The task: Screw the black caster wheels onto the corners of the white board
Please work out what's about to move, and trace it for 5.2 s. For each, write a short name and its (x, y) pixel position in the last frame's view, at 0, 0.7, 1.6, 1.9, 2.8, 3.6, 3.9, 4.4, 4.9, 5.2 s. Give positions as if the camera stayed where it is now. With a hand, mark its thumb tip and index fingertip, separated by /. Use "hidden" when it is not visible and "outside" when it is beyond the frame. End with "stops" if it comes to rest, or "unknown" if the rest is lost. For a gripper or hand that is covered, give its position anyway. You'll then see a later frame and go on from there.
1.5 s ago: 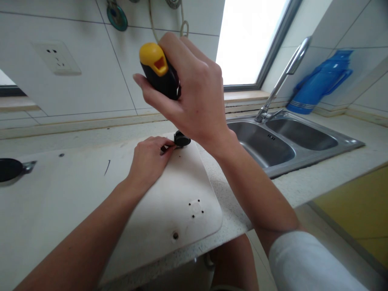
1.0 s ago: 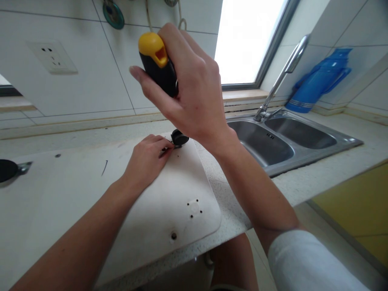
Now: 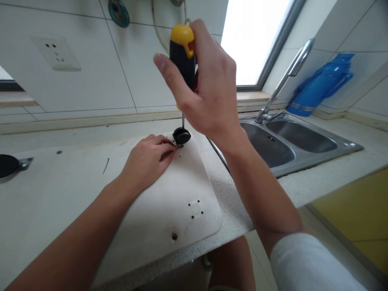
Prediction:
yellow and black screwdriver: (183, 69) (181, 66) (156, 99) (160, 99) (154, 101) (149, 104) (151, 108) (154, 107) (149, 107) (144, 107)
left hand: (174, 151)/(176, 152) (171, 156)/(180, 151) (175, 162)/(183, 149) stops
right hand: (157, 49)/(173, 58) (149, 32)/(183, 49) (128, 97)/(150, 90) (132, 90)/(156, 87) (141, 95)/(135, 77) (144, 93)/(122, 70) (145, 93)/(126, 68) (150, 95)/(134, 63) (155, 87)/(129, 66) (148, 93)/(117, 66)

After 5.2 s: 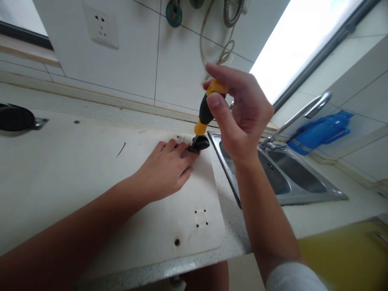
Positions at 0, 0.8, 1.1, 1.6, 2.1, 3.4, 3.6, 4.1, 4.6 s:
yellow and black screwdriver: (207, 111) (211, 114) (213, 114) (214, 114) (207, 114) (232, 104) (232, 107) stops
left hand: (190, 165)/(198, 153) (189, 165)/(197, 154) (190, 165)/(198, 154) (190, 166)/(199, 154) (189, 165)/(198, 154) (189, 155)/(196, 149) (188, 154)/(196, 148) (187, 154)/(201, 139) (187, 154)/(200, 141)
right hand: (215, 100)/(205, 70) (206, 99)/(203, 82) (208, 112)/(204, 84) (213, 120)/(211, 88) (204, 128)/(201, 93) (227, 78)/(233, 82) (226, 82)/(238, 87) (222, 90)/(238, 89) (222, 90)/(238, 91)

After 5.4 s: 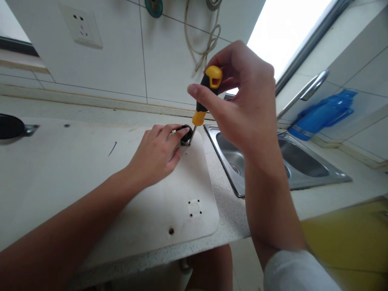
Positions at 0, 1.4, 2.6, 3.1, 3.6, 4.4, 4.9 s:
yellow and black screwdriver: (204, 99) (212, 118) (226, 132) (228, 122) (217, 117) (216, 108) (233, 129)
right hand: (191, 87)/(208, 81) (213, 90)/(220, 104) (210, 116)/(220, 120) (222, 115)/(221, 111) (203, 119)/(199, 115) (198, 119)/(199, 113) (199, 117)/(207, 126)

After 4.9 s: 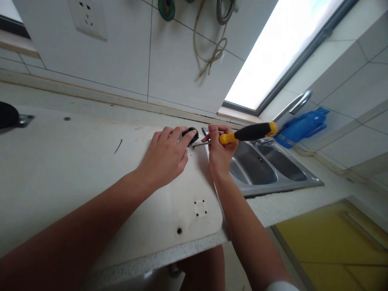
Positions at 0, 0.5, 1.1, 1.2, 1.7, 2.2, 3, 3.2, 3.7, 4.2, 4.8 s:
yellow and black screwdriver: (239, 135) (222, 108) (227, 113) (227, 113) (225, 112) (228, 114) stops
right hand: (209, 122)/(213, 131) (205, 127)/(207, 122) (197, 131)/(206, 133) (198, 131)/(204, 132) (195, 136)/(203, 135) (202, 136)/(201, 129) (196, 135)/(202, 134) (203, 132)/(204, 129) (198, 134)/(205, 132) (201, 132)/(209, 134) (202, 132)/(207, 131)

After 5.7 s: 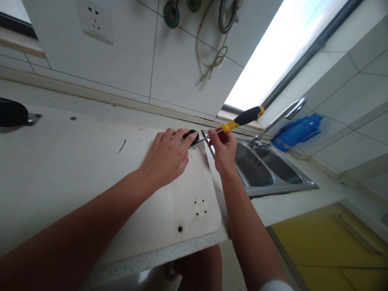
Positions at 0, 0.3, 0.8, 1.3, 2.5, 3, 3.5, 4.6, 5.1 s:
yellow and black screwdriver: (235, 123) (245, 128) (237, 142) (234, 145) (237, 152) (233, 152) (235, 153) (235, 153) (230, 150)
small metal screw: hidden hidden hidden hidden hidden hidden hidden outside (143, 97)
left hand: (185, 151)/(195, 135) (191, 147)/(193, 137) (190, 142)/(189, 138) (191, 141)/(188, 136) unknown
right hand: (210, 129)/(214, 133) (226, 124)/(222, 132) (225, 125)/(218, 136) (222, 126)/(217, 137) (225, 133)/(222, 137) (224, 132)/(218, 136) (224, 132)/(218, 138) (222, 131)/(218, 139) (220, 131)/(216, 131)

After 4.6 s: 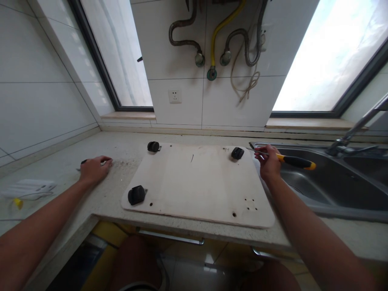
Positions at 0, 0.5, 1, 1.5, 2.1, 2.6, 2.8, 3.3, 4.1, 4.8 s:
yellow and black screwdriver: (286, 160) (282, 158) (284, 157) (285, 141) (249, 119) (245, 119) (247, 120) (249, 120) (245, 122) (245, 123)
small metal screw: (112, 161) (202, 130) (232, 152) (232, 152) hidden hidden hidden (235, 155) stops
left hand: (115, 159)/(112, 162) (202, 131)/(202, 131) (234, 153)/(234, 153) (232, 151)/(235, 153) (230, 150)/(233, 151) (230, 153)/(233, 153) (230, 152)/(233, 155) (233, 157)/(232, 160) (236, 164)/(234, 164) (237, 164)/(236, 165)
right hand: (266, 141)/(263, 148) (265, 141)/(261, 142) (267, 139)/(264, 146) (272, 121)/(265, 140) (233, 117)/(242, 129) (230, 119)/(241, 130) (231, 119)/(242, 130) (233, 118)/(241, 131) (232, 121)/(238, 134) (235, 116)/(246, 100)

